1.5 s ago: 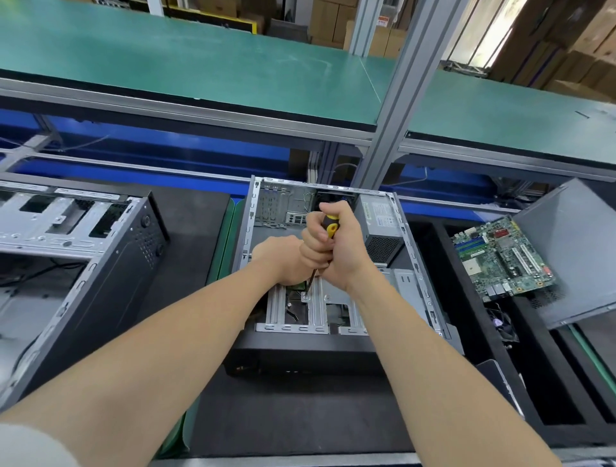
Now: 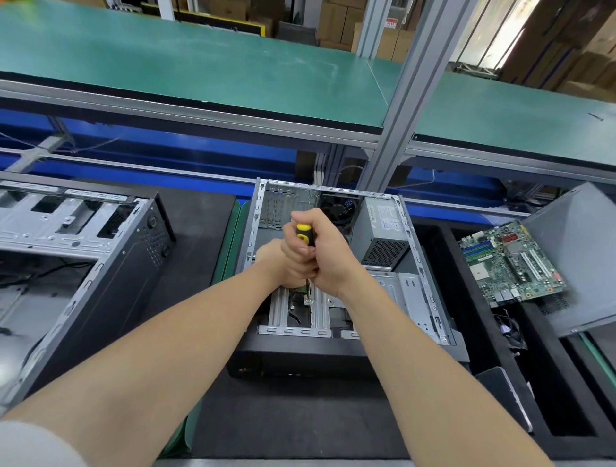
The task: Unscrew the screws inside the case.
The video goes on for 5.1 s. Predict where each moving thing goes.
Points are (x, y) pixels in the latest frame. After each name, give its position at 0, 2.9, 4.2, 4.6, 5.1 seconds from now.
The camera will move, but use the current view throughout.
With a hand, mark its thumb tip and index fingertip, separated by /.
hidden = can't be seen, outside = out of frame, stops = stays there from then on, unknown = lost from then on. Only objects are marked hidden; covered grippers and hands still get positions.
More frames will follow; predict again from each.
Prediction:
yellow and black screwdriver: (306, 246) (319, 247) (317, 255) (316, 232) (316, 241)
right hand: (291, 216)/(305, 248) (307, 211)/(307, 241) (305, 215)/(297, 238) (333, 209)/(312, 226) (303, 211)/(311, 237)

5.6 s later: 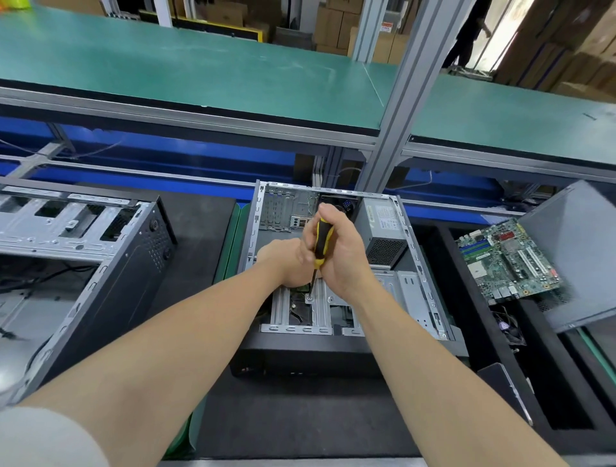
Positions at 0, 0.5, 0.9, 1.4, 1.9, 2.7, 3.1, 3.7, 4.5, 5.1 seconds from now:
yellow and black screwdriver: (321, 252) (325, 232) (317, 241) (316, 253) (322, 227) (319, 245) (329, 238) (323, 237) (324, 243) (316, 261)
right hand: (316, 210)/(315, 231) (329, 209)/(312, 238) (297, 220)/(309, 245) (311, 207)/(306, 227) (327, 210)/(310, 238) (313, 208)/(310, 230) (340, 212)/(315, 233) (316, 207)/(321, 236) (317, 217)/(319, 245) (313, 216)/(310, 247)

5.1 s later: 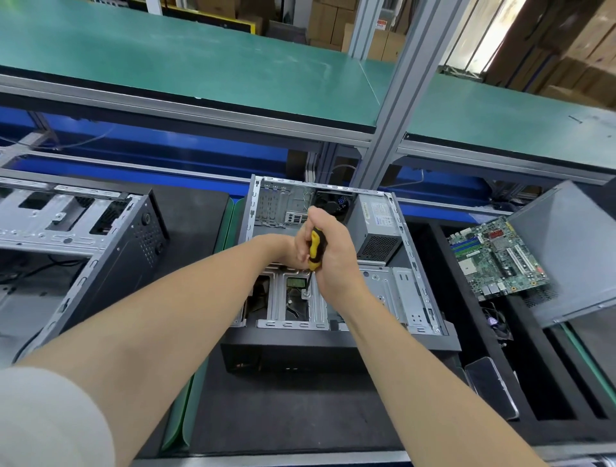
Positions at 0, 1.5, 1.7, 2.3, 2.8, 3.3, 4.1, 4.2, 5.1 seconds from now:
yellow and black screwdriver: (315, 256) (321, 244) (317, 253) (322, 238) (334, 233) (387, 221) (520, 277) (527, 286) (512, 258)
small metal screw: (305, 294) (305, 294) (305, 294) (305, 294) (315, 285) (352, 269) hidden hidden hidden
left hand: (303, 264)/(299, 267) (301, 265)/(297, 266) (318, 260)/(312, 265) (314, 264)/(305, 265) (335, 271)/(319, 275) (351, 278)/(360, 262) (490, 311)/(477, 314) (504, 328)/(489, 326) (485, 293)/(475, 297)
right hand: (311, 211)/(309, 243) (327, 196)/(310, 234) (326, 203)/(315, 231) (314, 201)/(319, 233) (327, 196)/(333, 225) (386, 180)/(389, 212) (513, 241)/(520, 269) (518, 258)/(528, 285) (511, 232)/(505, 259)

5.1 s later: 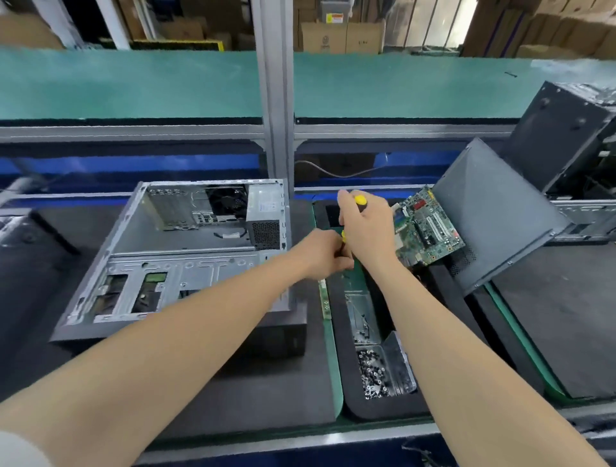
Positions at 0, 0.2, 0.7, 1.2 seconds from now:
yellow and black screwdriver: (351, 221) (275, 204) (106, 225) (85, 244)
left hand: (351, 262)/(342, 268) (269, 248)/(286, 245) (82, 253)/(112, 257) (75, 264)/(80, 271)
right hand: (344, 195)/(346, 224) (263, 167)/(272, 204) (70, 211)/(103, 220) (54, 228)/(84, 236)

